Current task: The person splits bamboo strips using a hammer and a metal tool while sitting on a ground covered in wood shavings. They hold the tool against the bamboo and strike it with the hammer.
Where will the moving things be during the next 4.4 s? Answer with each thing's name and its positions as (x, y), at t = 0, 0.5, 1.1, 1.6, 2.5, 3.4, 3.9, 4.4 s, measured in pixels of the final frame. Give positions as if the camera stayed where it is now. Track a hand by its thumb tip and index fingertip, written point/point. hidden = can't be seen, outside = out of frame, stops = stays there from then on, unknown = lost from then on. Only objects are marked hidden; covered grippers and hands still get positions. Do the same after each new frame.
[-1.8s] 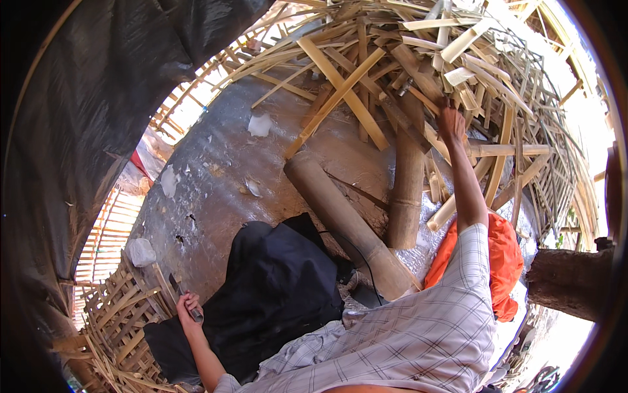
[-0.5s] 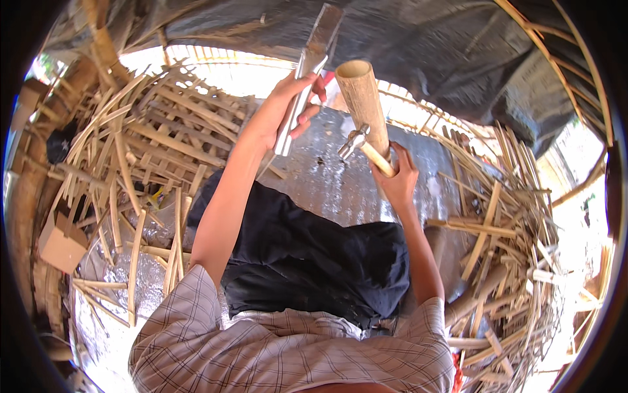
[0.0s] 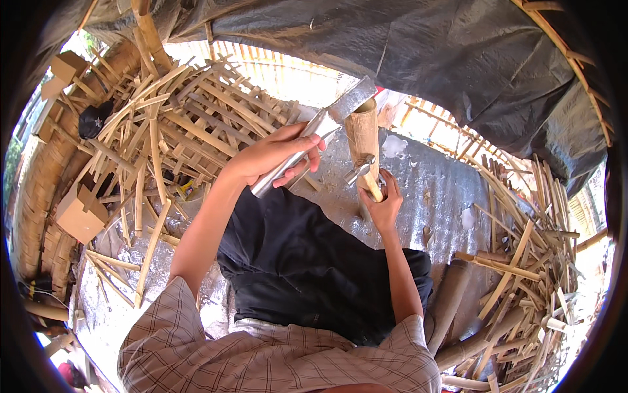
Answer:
steel-handled knife: (316, 128) (348, 146) (387, 152) (416, 187) (402, 182) (408, 192) (406, 188) (420, 200)
wooden-handled hammer: (370, 181) (379, 186) (406, 193) (480, 170) (482, 154) (520, 146) (480, 178) (516, 144)
hollow bamboo tube: (364, 140) (380, 144) (418, 169) (440, 179) (408, 163) (419, 170) (424, 167) (437, 178)
left hand: (319, 137)/(322, 146) (344, 155)/(347, 160) (388, 157)/(391, 172) (424, 191)/(425, 206) (401, 181)/(399, 206) (406, 185)/(406, 212) (406, 183)/(407, 208) (413, 197)/(412, 223)
right hand: (365, 190)/(382, 172) (374, 192)/(392, 175) (402, 209)/(413, 192) (486, 213)/(483, 207) (493, 199)/(497, 199) (505, 192)/(510, 197) (490, 209)/(495, 215) (505, 197)/(506, 198)

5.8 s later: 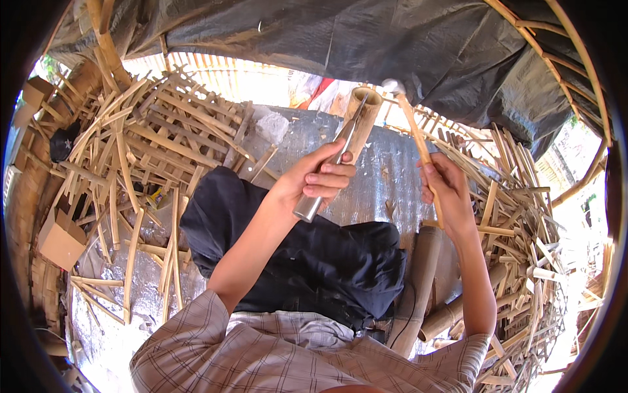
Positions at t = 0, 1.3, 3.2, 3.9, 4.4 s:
steel-handled knife: (343, 140) (343, 162) (322, 184) (324, 181) (345, 195)
wooden-handled hammer: (419, 142) (429, 109) (417, 197) (399, 167) (427, 158)
hollow bamboo tube: (359, 123) (353, 134) (324, 150) (332, 137) (359, 147)
left hand: (338, 141)/(342, 160) (346, 155)/(348, 174) (324, 181)/(347, 175) (326, 189)/(328, 202) (346, 202)/(349, 215)
right hand: (428, 165)/(421, 170) (434, 153)/(439, 152) (410, 207)/(409, 208) (410, 189)/(417, 193) (421, 188)/(420, 198)

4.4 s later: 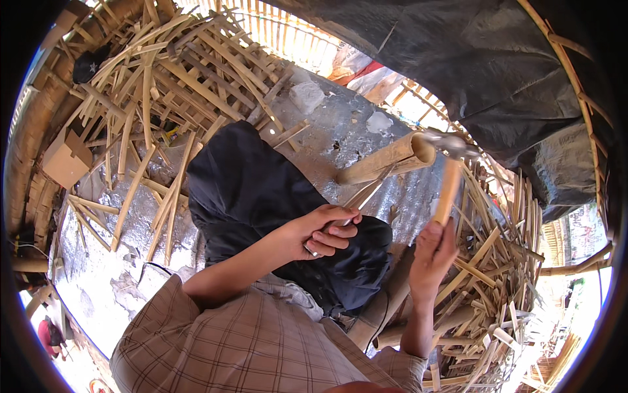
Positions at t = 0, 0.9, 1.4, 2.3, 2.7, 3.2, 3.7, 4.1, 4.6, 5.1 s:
steel-handled knife: (357, 201) (371, 194) (356, 180) (350, 184) (348, 182) (342, 177) (341, 189) (344, 190) (334, 179) (337, 176)
wooden-handled hammer: (446, 196) (482, 254) (413, 197) (478, 221) (458, 216) (391, 184) (376, 192) (382, 198) (386, 186) (432, 225)
hollow bamboo tube: (388, 160) (401, 163) (393, 152) (395, 158) (393, 156) (385, 144) (397, 161) (397, 167) (382, 145) (383, 140)
left hand: (355, 208)/(354, 222) (367, 203)/(364, 214) (355, 190)/(352, 202) (346, 191)/(343, 202) (340, 190)/(338, 200) (337, 184)/(336, 193) (336, 196)/(336, 204) (336, 199)/(336, 206) (329, 184)/(330, 192) (330, 182)/(329, 189)
right hand: (430, 224)/(424, 229) (443, 234)/(438, 242) (415, 223)/(419, 233) (426, 218)/(430, 222) (414, 214)/(419, 220) (393, 212)/(400, 214) (378, 217)/(387, 221) (381, 225)/(388, 228) (376, 213)/(384, 214) (402, 212)/(404, 219)

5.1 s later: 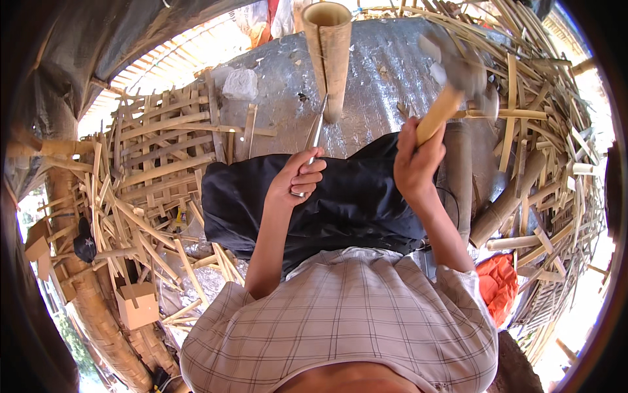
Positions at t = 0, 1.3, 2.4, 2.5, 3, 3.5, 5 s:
steel-handled knife: (312, 140) (328, 144) (310, 146) (313, 137) (340, 45) (360, 50) (320, 99)
wooden-handled hammer: (439, 115) (362, 110) (354, 113) (351, 107) (381, 111) (378, 109) (399, 9)
hollow bamboo tube: (330, 61) (386, 72) (387, 71) (387, 71) (390, 56) (390, 53) (356, 60)
left hand: (312, 150)/(316, 157) (333, 155)/(329, 160) (316, 159)/(313, 161) (315, 151)/(312, 150) (344, 66)/(334, 53) (355, 68)/(350, 49) (342, 112)/(329, 95)
right hand: (398, 125)/(406, 130) (363, 133)/(373, 131) (356, 122)/(358, 127) (356, 121)/(358, 128) (372, 111)/(375, 111) (369, 112)/(372, 111) (377, 21)/(394, 28)

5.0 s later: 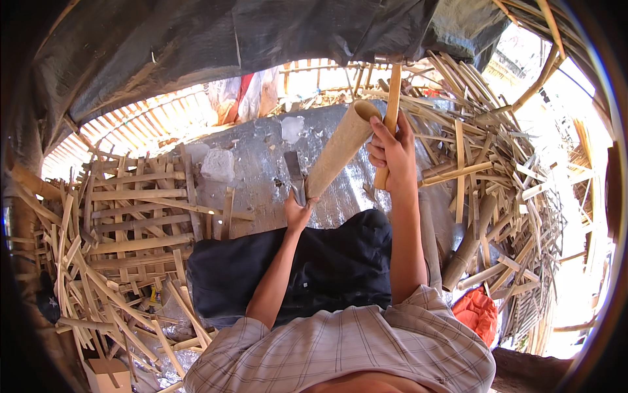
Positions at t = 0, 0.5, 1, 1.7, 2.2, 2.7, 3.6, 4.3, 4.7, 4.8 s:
steel-handled knife: (297, 184) (269, 199) (272, 190) (259, 209) (254, 203) (247, 179) (246, 197) (186, 189) (242, 192) (238, 190)
wooden-handled hammer: (391, 110) (389, 125) (339, 106) (315, 103) (314, 101) (312, 101) (307, 101) (303, 102) stops
hollow bamboo tube: (339, 149) (331, 170) (317, 177) (309, 180) (311, 182) (310, 181) (309, 182) (308, 181) stops
left hand: (318, 196)/(305, 180) (287, 209)/(277, 197) (282, 247)/(264, 236) (262, 251)/(251, 219) (236, 244)/(253, 220) (249, 243)/(226, 196) (256, 242)/(238, 231) (226, 237)/(201, 222) (249, 226)/(233, 208) (247, 231)/(228, 208)
right hand: (373, 121)/(385, 126) (377, 150)/(380, 134) (347, 139)/(335, 123) (323, 131)/(309, 115) (318, 131)/(306, 117) (315, 132)/(302, 116) (305, 128)/(300, 118) (299, 125)/(292, 116) (292, 125)/(295, 117) (292, 124)/(289, 114)

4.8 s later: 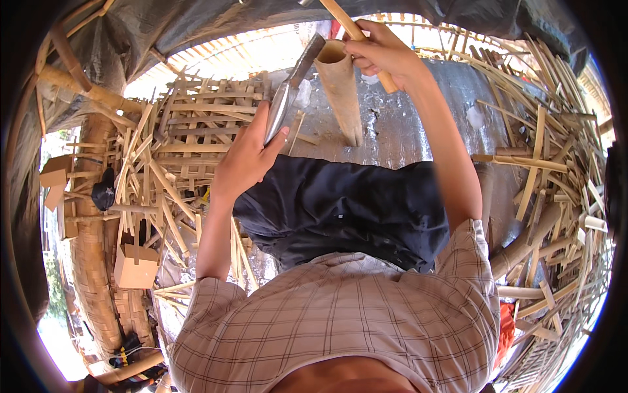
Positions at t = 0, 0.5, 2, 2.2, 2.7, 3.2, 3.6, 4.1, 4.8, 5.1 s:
steel-handled knife: (286, 93) (275, 90) (284, 97) (279, 94) (280, 97) (271, 99) (268, 83) (270, 81) (288, 90) (287, 88)
wooden-handled hammer: (353, 29) (355, 33) (348, 35) (352, 36) (351, 34) outside (382, 27) outside (358, 67) outside
hollow bamboo tube: (341, 91) (343, 95) (341, 99) (341, 98) (340, 98) (327, 100) (320, 93) (323, 92) (339, 94) (336, 91)
left hand: (286, 128)/(277, 108) (260, 130)/(259, 89) (270, 138)/(269, 102) (266, 133)/(262, 97) (266, 138)/(278, 111) (263, 136)/(270, 119) (263, 114)/(270, 99) (266, 113)/(273, 94) (281, 115)/(284, 104) (276, 115)/(279, 104)
right hand: (345, 47)/(345, 40) (348, 52)/(349, 45) (344, 59)/(346, 47) (346, 58)/(346, 44) (346, 57)/(346, 47) outside/(380, 10) (415, 60)/(433, 67) (400, 31)/(415, 24) (386, 87)/(397, 79) (383, 23)/(407, 27)

